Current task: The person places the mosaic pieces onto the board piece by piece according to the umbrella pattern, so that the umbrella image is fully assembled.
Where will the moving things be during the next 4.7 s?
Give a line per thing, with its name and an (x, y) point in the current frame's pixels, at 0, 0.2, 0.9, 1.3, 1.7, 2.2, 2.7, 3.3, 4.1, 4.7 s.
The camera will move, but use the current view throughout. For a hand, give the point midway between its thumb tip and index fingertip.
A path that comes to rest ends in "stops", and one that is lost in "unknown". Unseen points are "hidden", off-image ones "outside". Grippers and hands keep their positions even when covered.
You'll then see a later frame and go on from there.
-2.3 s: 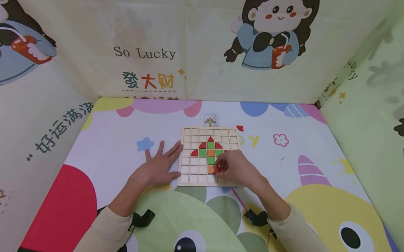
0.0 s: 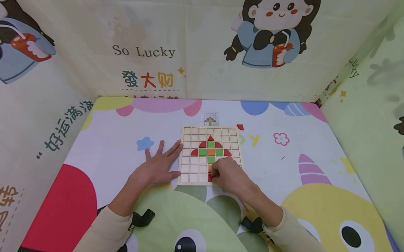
red quarter-circle mosaic piece: (240, 127) (240, 127) (240, 127) (240, 127) (240, 127) (239, 126) (240, 126) (236, 131) (214, 158) (203, 173)
right hand: (210, 182) (211, 182) (219, 165) (240, 139) (244, 128) (241, 127) (241, 128) (236, 132) (212, 161) (201, 177)

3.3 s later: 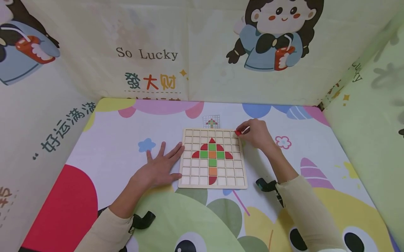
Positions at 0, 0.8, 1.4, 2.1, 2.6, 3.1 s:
red quarter-circle mosaic piece: (238, 133) (215, 160) (205, 176) (203, 181) stops
right hand: (238, 134) (214, 163) (202, 180) (201, 185) stops

